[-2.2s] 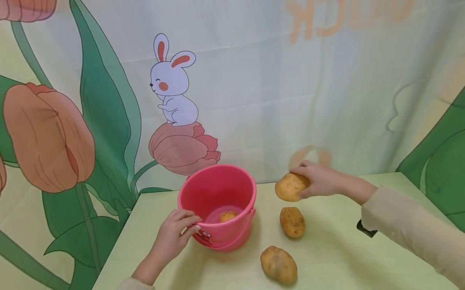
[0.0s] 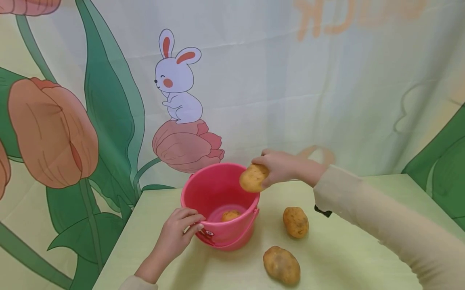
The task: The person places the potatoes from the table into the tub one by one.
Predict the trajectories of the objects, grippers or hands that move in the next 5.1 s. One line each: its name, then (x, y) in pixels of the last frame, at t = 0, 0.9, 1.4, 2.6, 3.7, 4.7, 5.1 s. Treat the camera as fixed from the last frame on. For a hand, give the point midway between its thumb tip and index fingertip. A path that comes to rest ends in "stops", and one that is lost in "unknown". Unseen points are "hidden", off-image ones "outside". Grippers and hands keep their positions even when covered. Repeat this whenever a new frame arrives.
smooth yellow potato: (254, 178) (236, 184) (232, 186) (226, 187) (229, 196) (217, 217) (217, 217)
right hand: (254, 173) (238, 180) (233, 182) (228, 183) (227, 188) (230, 186) (231, 187)

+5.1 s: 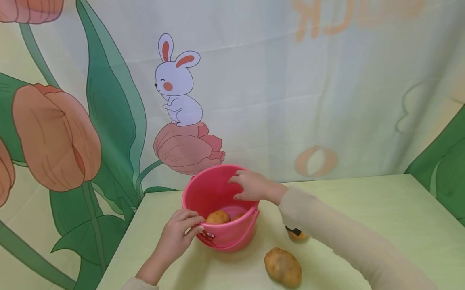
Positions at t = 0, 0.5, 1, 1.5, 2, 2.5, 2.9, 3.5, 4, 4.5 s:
right hand: (232, 189) (234, 187) (242, 181) (251, 174) (260, 171) (265, 173) (268, 176) (270, 180) (273, 185) (275, 189)

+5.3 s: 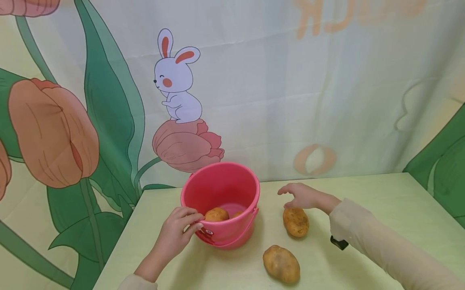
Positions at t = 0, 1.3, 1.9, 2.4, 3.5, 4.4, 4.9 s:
mottled brownish potato: (296, 222) (296, 222) (295, 221) (295, 221) (292, 220) (296, 214) (295, 207)
right hand: (278, 196) (285, 210) (286, 214) (291, 212) (289, 212) (292, 208) (292, 201)

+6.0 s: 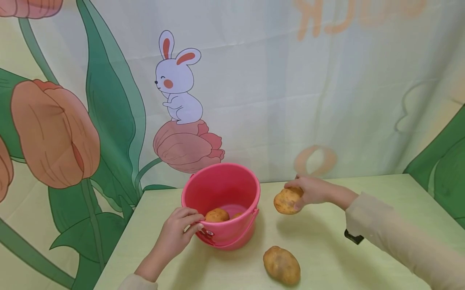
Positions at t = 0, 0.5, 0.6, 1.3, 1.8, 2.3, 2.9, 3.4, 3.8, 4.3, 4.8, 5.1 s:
mottled brownish potato: (289, 201) (287, 197) (287, 195) (285, 186) (281, 180) (276, 175) (267, 171) (257, 171) (250, 174) (240, 178) (234, 182) (230, 185)
right hand: (286, 195) (284, 191) (284, 190) (282, 180) (277, 175) (272, 172) (264, 167) (255, 168) (248, 170) (239, 175) (233, 178) (230, 180)

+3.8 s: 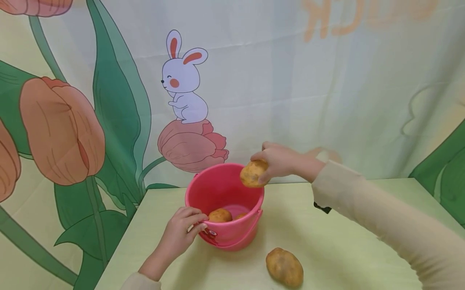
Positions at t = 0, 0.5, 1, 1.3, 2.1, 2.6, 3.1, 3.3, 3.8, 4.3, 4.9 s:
mottled brownish potato: (254, 174) (245, 178) (238, 182) (234, 185) (232, 185) (233, 185) (231, 186) (231, 185) (236, 200) (240, 206) (240, 206)
right hand: (253, 170) (243, 175) (237, 178) (234, 181) (231, 181) (232, 181) (230, 182) (230, 182) (230, 183) (231, 182) (229, 189)

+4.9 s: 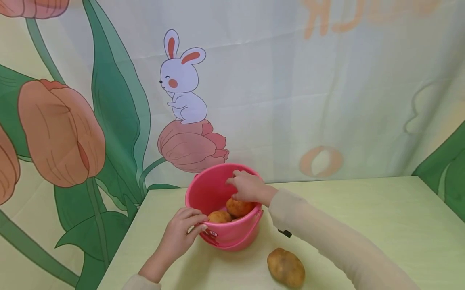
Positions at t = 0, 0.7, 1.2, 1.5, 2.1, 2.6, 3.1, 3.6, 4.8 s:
right hand: (229, 189) (230, 192) (232, 194) (235, 196) (241, 197) (249, 196) (255, 196) (262, 197) (270, 209)

